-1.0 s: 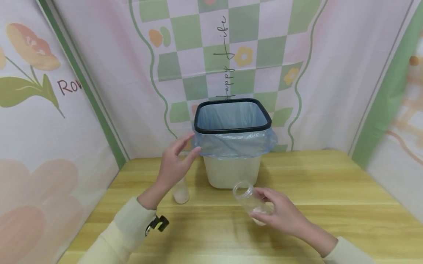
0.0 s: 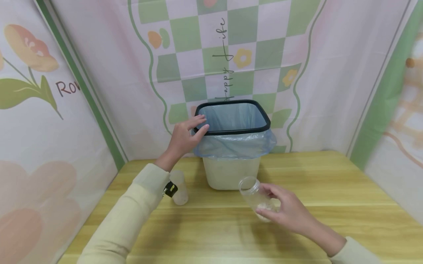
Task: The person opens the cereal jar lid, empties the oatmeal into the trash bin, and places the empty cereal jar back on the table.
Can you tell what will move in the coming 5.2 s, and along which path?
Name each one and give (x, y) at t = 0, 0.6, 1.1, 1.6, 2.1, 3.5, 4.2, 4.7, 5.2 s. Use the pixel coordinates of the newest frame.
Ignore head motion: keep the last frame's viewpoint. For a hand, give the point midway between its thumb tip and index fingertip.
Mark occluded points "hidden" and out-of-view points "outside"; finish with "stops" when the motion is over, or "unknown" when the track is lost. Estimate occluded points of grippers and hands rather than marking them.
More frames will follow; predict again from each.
wide clear plastic jar: (256, 197) (268, 180) (285, 152) (290, 126) (284, 104) (254, 98) (248, 106) stops
right hand: (266, 199) (279, 182) (295, 157) (300, 132) (295, 108) (267, 99) (263, 103) (259, 103) (256, 105)

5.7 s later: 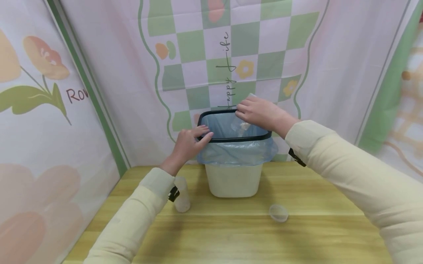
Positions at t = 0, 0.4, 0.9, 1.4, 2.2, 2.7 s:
wide clear plastic jar: (248, 112) (247, 110) (244, 110) (240, 110) (242, 97) (242, 98)
right hand: (255, 113) (249, 114) (246, 114) (245, 117) (245, 106) (245, 107)

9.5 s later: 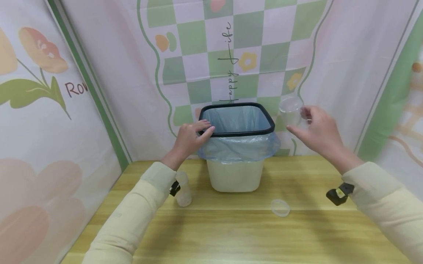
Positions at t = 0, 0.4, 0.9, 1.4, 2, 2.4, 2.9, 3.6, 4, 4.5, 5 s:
wide clear plastic jar: (291, 116) (295, 125) (297, 135) (294, 146) (291, 159) (291, 167) (291, 175) stops
right hand: (304, 118) (305, 127) (304, 137) (301, 149) (298, 160) (299, 167) (299, 174) (298, 180) (298, 180) (301, 180) (307, 176)

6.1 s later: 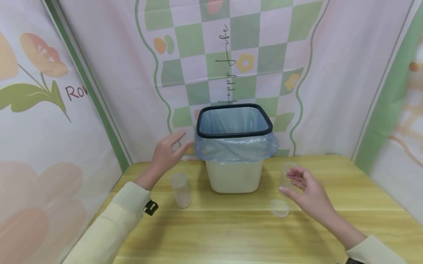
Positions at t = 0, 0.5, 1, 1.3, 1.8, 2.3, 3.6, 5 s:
slim lidded jar with oatmeal: (181, 190) (181, 190) (181, 190) (181, 190) (181, 191) (181, 191) (195, 201) (221, 222)
left hand: (197, 137) (186, 155) (184, 173) (185, 180) (190, 187) (192, 189) (206, 202) (233, 221)
right hand: (294, 178) (285, 188) (277, 195) (273, 199) (263, 207) (256, 212) (237, 216) (236, 210)

